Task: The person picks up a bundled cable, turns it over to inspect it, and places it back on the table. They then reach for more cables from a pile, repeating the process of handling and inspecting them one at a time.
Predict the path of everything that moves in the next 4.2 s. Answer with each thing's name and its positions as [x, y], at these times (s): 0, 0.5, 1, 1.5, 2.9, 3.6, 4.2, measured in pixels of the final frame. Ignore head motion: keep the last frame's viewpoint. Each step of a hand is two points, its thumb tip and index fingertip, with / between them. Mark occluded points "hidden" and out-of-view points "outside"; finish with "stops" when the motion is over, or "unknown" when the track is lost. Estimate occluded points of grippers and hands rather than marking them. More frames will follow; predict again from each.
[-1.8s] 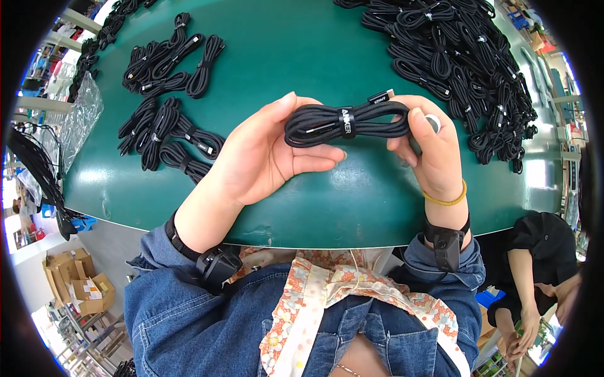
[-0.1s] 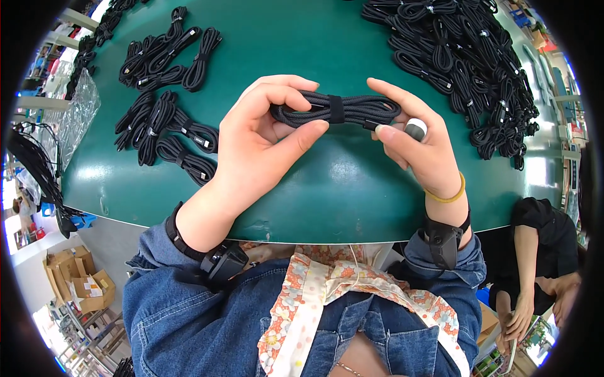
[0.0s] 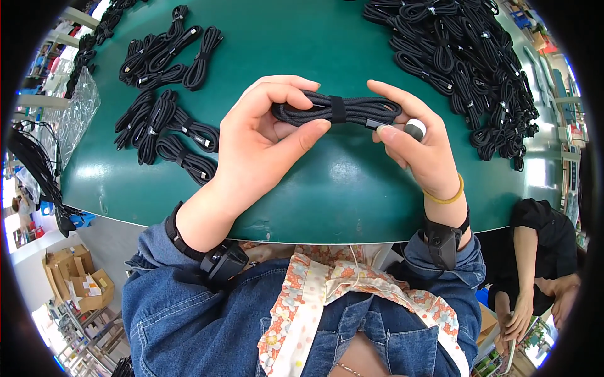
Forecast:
bundled black braided cable: [337, 109] [339, 112] [338, 113] [337, 110] [347, 180] [342, 187] [326, 157]
small gray tool with white end: [412, 134] [407, 131] [404, 129] [404, 129] [422, 152] [399, 151] [400, 166]
left hand: [320, 128]/[309, 104] [321, 130]/[315, 104] [321, 130]/[316, 103] [322, 126]/[314, 97] [342, 232]/[300, 195] [354, 241]/[333, 201] [320, 137]/[312, 143]
right hand: [382, 133]/[374, 86] [370, 133]/[369, 97] [373, 134]/[365, 98] [366, 128]/[368, 96] [399, 183]/[385, 113] [383, 166]/[362, 122] [370, 176]/[372, 163]

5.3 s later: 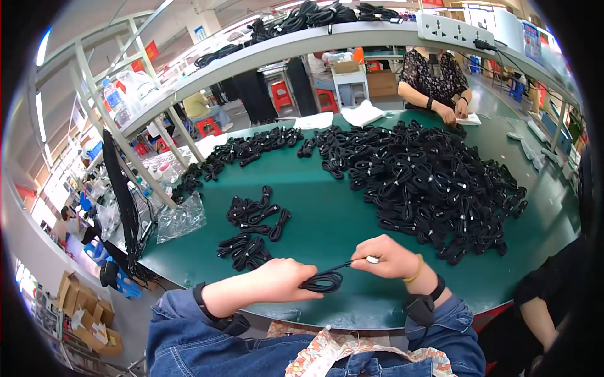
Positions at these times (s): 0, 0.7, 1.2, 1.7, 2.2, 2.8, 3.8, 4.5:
bundled black braided cable: [316, 281] [244, 33] hidden hidden hidden hidden hidden hidden
bundled black braided cable: [262, 256] [262, 256] [262, 256] [279, 243] [338, 244] [341, 247] [336, 254] [328, 260]
small gray tool with white end: [372, 259] [355, 264] [357, 264] [372, 253] [377, 256] hidden hidden [365, 265]
left hand: [311, 293]/[306, 278] [245, 36]/[236, 21] [271, 274]/[286, 250] [281, 248]/[287, 236] [327, 252]/[324, 229] [331, 257]/[331, 233] [330, 257]/[330, 249] [322, 248]/[320, 252]
right hand: [355, 265]/[357, 264] [347, 261]/[349, 262] [348, 261]/[351, 261] [360, 247]/[360, 247] [366, 255]/[364, 236] [377, 243]/[370, 255] [370, 241]/[362, 262] [349, 267]/[348, 265]

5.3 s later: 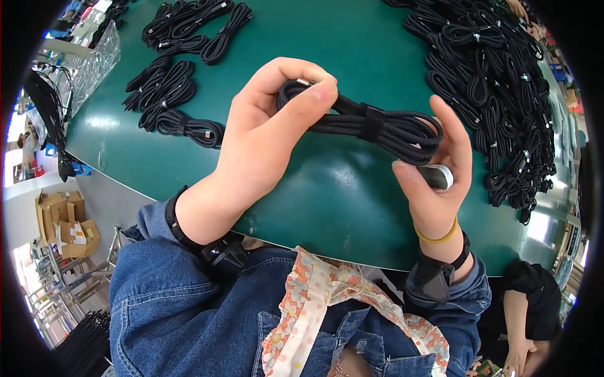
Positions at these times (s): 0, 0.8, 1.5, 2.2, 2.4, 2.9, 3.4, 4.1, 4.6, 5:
bundled black braided cable: [366, 122] [391, 120] [507, 51] hidden hidden hidden hidden hidden hidden hidden
bundled black braided cable: [226, 33] [226, 33] [229, 24] [378, 146] [383, 125] [380, 118] [385, 124] [384, 121] [383, 119] [383, 116]
small gray tool with white end: [434, 176] [432, 168] [469, 144] [446, 163] [437, 170] [431, 162] [441, 152] [438, 163] [437, 159] [429, 159]
left hand: [322, 89]/[328, 80] [348, 108]/[360, 87] [244, 55]/[229, 32] [302, 107]/[329, 96] [296, 99]/[327, 89] [304, 88]/[333, 90] [316, 107]/[336, 97] [315, 88]/[338, 90] stops
right hand: [396, 169]/[426, 100] [470, 128]/[422, 154] [493, 108]/[453, 97] [433, 132]/[398, 109] [477, 138]/[418, 102] [457, 114]/[408, 99] [431, 119]/[411, 96] [454, 124]/[425, 107] [455, 118]/[421, 104] [449, 106]/[407, 102]

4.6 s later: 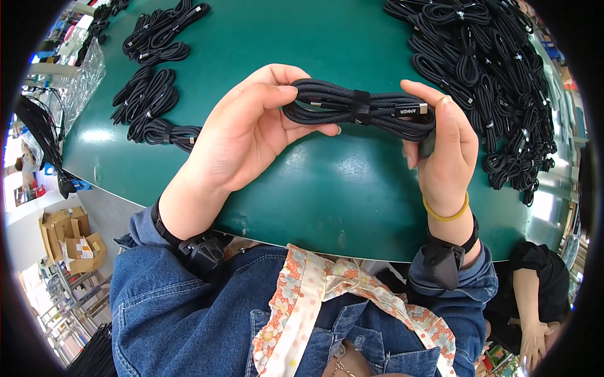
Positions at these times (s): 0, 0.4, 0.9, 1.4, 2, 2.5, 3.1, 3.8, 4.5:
bundled black braided cable: [360, 107] [361, 104] [371, 99] [366, 133] [422, 76] stops
bundled black braided cable: [153, 112] [153, 112] [153, 112] [153, 112] [233, 48] [372, 94] [371, 94] [388, 110] [387, 106]
small gray tool with white end: [427, 145] [419, 145] [429, 141] [421, 147] [433, 131] [448, 148] [448, 146] [436, 144] [454, 145]
left hand: [287, 82]/[313, 83] [286, 79]/[311, 85] [302, 125]/[309, 130] [259, 107]/[277, 88] [228, 75]/[214, 48] [307, 104]/[324, 66] [306, 99]/[319, 56] [342, 147]/[350, 84] [341, 139]/[349, 83]
right hand: [442, 99]/[404, 87] [436, 87]/[391, 87] [439, 93]/[407, 75] [417, 101]/[390, 95] [453, 87]/[427, 71] [402, 142]/[416, 82] [410, 133]/[414, 83] [456, 102]/[423, 75] [447, 112]/[430, 78]

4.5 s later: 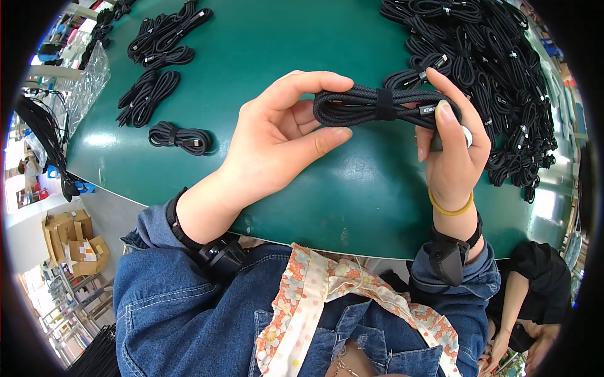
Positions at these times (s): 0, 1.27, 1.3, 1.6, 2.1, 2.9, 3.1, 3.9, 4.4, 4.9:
bundled black braided cable: [384, 105] [366, 122] [362, 122] [350, 165] hidden hidden hidden hidden hidden hidden
bundled black braided cable: [156, 96] [156, 96] [156, 96] [156, 96] [155, 94] [351, 113] [353, 121] [357, 109] [352, 120] [348, 114]
small gray tool with white end: [450, 140] hidden hidden [412, 147] [437, 128] [427, 161] [428, 162] hidden hidden [437, 141]
left hand: [340, 136]/[347, 83] [303, 71]/[336, 125] [301, 71]/[334, 124] [284, 85]/[288, 106] [158, 105]/[150, 92] [338, 143]/[316, 86] [336, 154]/[319, 93] [329, 123]/[310, 57] [335, 113]/[318, 109] [320, 100]/[325, 108]
right hand: [442, 108]/[425, 77] [425, 104]/[402, 93] [425, 102]/[399, 91] [388, 139]/[373, 139] [461, 83]/[444, 54] [382, 151]/[420, 84] [383, 151]/[424, 96] [430, 123]/[409, 102] [426, 119]/[405, 106] [429, 118]/[398, 105]

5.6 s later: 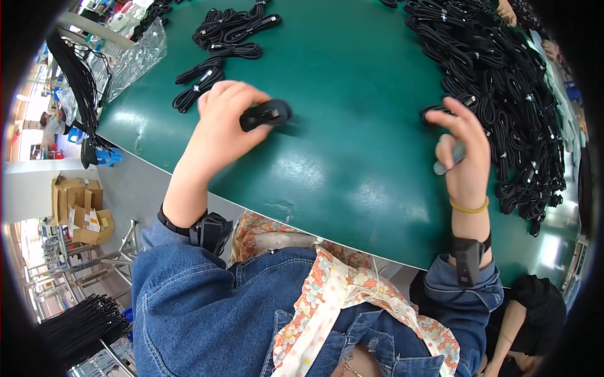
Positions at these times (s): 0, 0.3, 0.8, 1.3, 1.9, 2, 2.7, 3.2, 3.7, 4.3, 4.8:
bundled black braided cable: [264, 115] [392, 114] [398, 116] [396, 118] [399, 153] [399, 153] [386, 145] [394, 155] [469, 137] [513, 227] [504, 216]
small gray tool with white end: [450, 158] [438, 169] [459, 161] [459, 160] [455, 165] [455, 162] [449, 156] [440, 169] [577, 152] hidden hidden
left hand: [252, 124]/[260, 100] [381, 133]/[384, 83] [378, 131]/[382, 93] [379, 131]/[381, 97] [404, 180]/[405, 160] [405, 180]/[402, 166] [387, 158]/[394, 146] [385, 176]/[393, 151] [460, 160]/[455, 142] [492, 239]/[482, 230] [489, 235]/[477, 232]
right hand: [468, 121]/[455, 100] [440, 148]/[425, 114] [444, 153]/[440, 118] [447, 144]/[438, 115] [436, 149]/[429, 122] [437, 149]/[426, 124] [424, 141]/[423, 126] [409, 164]/[410, 168] unknown

